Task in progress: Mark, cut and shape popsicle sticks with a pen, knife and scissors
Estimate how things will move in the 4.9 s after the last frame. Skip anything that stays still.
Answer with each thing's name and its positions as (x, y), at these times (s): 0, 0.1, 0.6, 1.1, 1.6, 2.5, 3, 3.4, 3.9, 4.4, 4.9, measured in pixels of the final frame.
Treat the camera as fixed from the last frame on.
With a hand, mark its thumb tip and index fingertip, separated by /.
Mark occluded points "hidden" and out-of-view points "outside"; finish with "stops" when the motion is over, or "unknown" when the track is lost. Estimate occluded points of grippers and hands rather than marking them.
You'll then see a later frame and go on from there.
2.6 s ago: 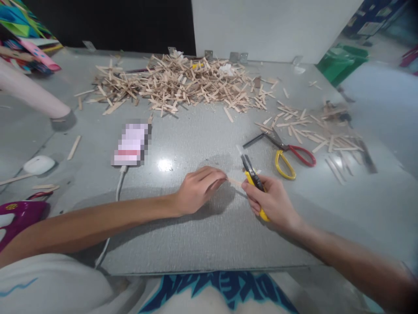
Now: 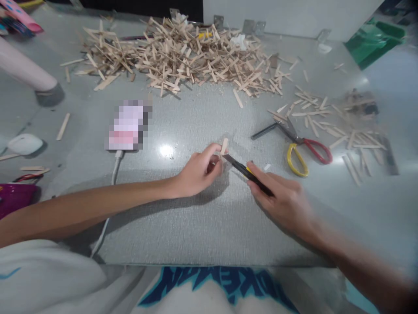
yellow and black utility knife: (250, 175) (250, 175) (247, 176) (249, 178) (247, 173) (263, 169) (261, 172) (267, 168) (254, 175) stops
wooden popsicle stick: (223, 153) (223, 153) (223, 154) (224, 156) (223, 150) (238, 178) (241, 177) (241, 172) (230, 170) (218, 149) (223, 150)
left hand: (225, 164)/(228, 157) (225, 164)/(228, 157) (221, 168)/(227, 160) (223, 167)/(226, 161) (229, 160)/(232, 153) (232, 176)/(237, 179) (231, 178)/(234, 179) (226, 171)/(229, 174) (238, 175)/(234, 166) (229, 156)/(223, 148) (227, 162)/(233, 155)
right hand: (252, 183)/(245, 165) (252, 183)/(245, 165) (251, 186)/(245, 167) (249, 184)/(243, 170) (251, 184)/(246, 165) (249, 174)/(256, 182) (245, 175)/(257, 187) (251, 170)/(261, 184) (240, 182)/(246, 189) (249, 178)/(249, 177) (252, 180)/(247, 161)

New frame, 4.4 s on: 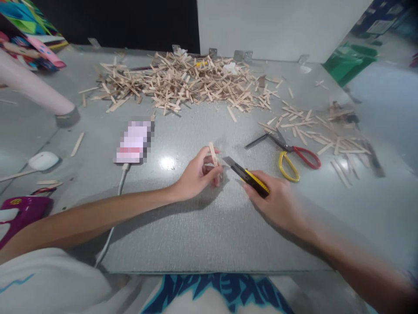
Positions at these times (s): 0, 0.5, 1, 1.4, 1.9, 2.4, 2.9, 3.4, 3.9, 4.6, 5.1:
wooden popsicle stick: (214, 159) (219, 160) (221, 161) (224, 163) (224, 164) (225, 163) (224, 162) stops
left hand: (224, 165)/(219, 158) (223, 170)/(229, 164) (223, 173)/(228, 167) (223, 176)/(227, 171) (223, 175)/(226, 171) (223, 176)/(228, 168) (221, 176)/(229, 167) (221, 174)/(227, 166) (224, 170)/(228, 164) (225, 171)/(230, 165) (225, 169)/(223, 163)
right hand: (244, 184)/(244, 184) (247, 187)/(241, 169) (249, 187)/(242, 169) (251, 194)/(245, 175) (248, 193)/(244, 176) (248, 189)/(243, 178) (244, 188)/(241, 188) (244, 189)/(239, 175) (243, 189)/(238, 174) (246, 187)/(241, 176) (254, 183)/(245, 169)

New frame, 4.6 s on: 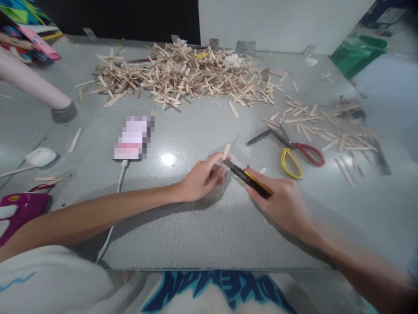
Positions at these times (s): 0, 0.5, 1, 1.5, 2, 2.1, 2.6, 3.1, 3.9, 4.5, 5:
yellow and black utility knife: (249, 179) (249, 174) (259, 171) (256, 171) (241, 195) (240, 188) (249, 177) stops
wooden popsicle stick: (224, 157) (224, 156) (239, 178) (232, 170) (229, 167) (224, 164) (222, 155) (222, 155) (222, 156) (223, 159) (225, 159)
left hand: (226, 168)/(231, 162) (226, 166)/(224, 160) (231, 177)/(232, 181) (233, 172)/(230, 173) (237, 171)/(235, 174) (233, 166)/(230, 169) (228, 166)/(229, 160) (227, 166)/(228, 160) (227, 167)/(229, 162) (224, 171)/(228, 166) (224, 170)/(228, 166)
right hand: (248, 184)/(242, 173) (256, 181)/(247, 166) (247, 177)/(256, 186) (246, 179)/(254, 187) (238, 197)/(237, 187) (238, 192)/(240, 180) (251, 184)/(244, 166) (250, 185)/(244, 167) (251, 185)/(245, 167) (251, 187)/(245, 171) (251, 186)/(244, 171)

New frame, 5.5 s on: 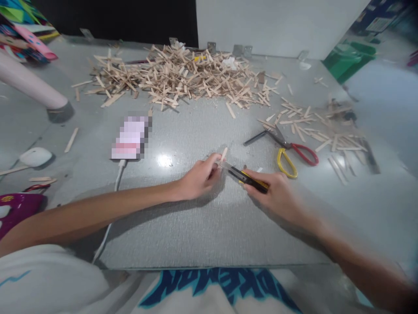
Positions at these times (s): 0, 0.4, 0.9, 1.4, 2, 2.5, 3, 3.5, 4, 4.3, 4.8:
yellow and black utility knife: (247, 180) (242, 172) (256, 166) (253, 169) (257, 164) (246, 175) (245, 176) (244, 179) (249, 174) (240, 179) (246, 176)
wooden popsicle stick: (222, 160) (218, 153) (230, 162) (234, 182) (231, 162) (218, 154) stops
left hand: (222, 171)/(225, 166) (224, 161)/(224, 158) (223, 175)/(222, 175) (228, 184)/(222, 185) (227, 171)/(229, 172) (222, 163)/(224, 158) (221, 168)/(227, 159) (222, 170)/(228, 160) (225, 165)/(232, 160) (223, 164)/(229, 157) (222, 165)/(227, 151)
right hand: (245, 184)/(238, 177) (248, 182)/(239, 168) (248, 172)/(250, 168) (241, 175)/(246, 180) (250, 173)/(252, 159) (247, 182)/(238, 165) (247, 183)/(238, 167) (246, 186)/(238, 169) (249, 181)/(241, 167) stops

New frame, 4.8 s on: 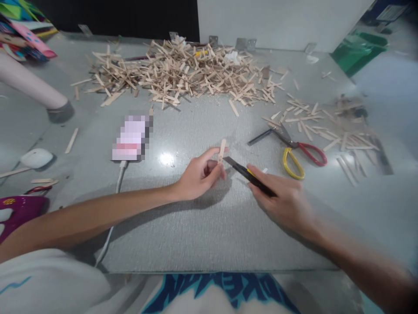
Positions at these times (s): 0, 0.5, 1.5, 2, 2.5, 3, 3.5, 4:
yellow and black utility knife: (251, 177) (251, 179) (253, 177) (253, 170) (258, 171) (252, 170) (258, 170) (258, 170)
wooden popsicle stick: (221, 154) (223, 155) (224, 157) (225, 157) (239, 183) (231, 166) (223, 155) (218, 144)
scissors with red and yellow handles: (292, 147) (292, 147) (292, 147) (292, 147) (292, 147) (292, 147) (298, 136) (304, 124)
left hand: (226, 166)/(231, 151) (225, 167)/(231, 156) (227, 167)/(233, 160) (228, 165)/(233, 162) (232, 182)/(232, 190) (225, 169)/(225, 172) (223, 163)/(220, 159) (223, 156)/(221, 156)
right hand: (253, 183)/(244, 167) (252, 185)/(244, 170) (254, 183)/(245, 169) (264, 177)/(250, 165) (246, 183)/(253, 186) (257, 169)/(258, 157) unknown

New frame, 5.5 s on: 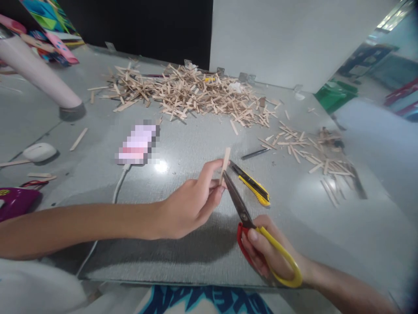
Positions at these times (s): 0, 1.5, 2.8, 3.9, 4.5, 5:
scissors with red and yellow handles: (248, 222) (246, 218) (244, 222) (248, 223) (243, 216) (246, 216)
left hand: (222, 188)/(230, 167) (215, 183)/(224, 171) (218, 185)/(222, 172) (216, 185)/(222, 172) (217, 185)/(221, 176) (216, 180)/(224, 172)
right hand: (247, 230)/(254, 259) (241, 222)/(257, 255) (239, 228)/(248, 257) (232, 231)/(259, 262) (231, 223)/(248, 246) (233, 220)/(254, 248)

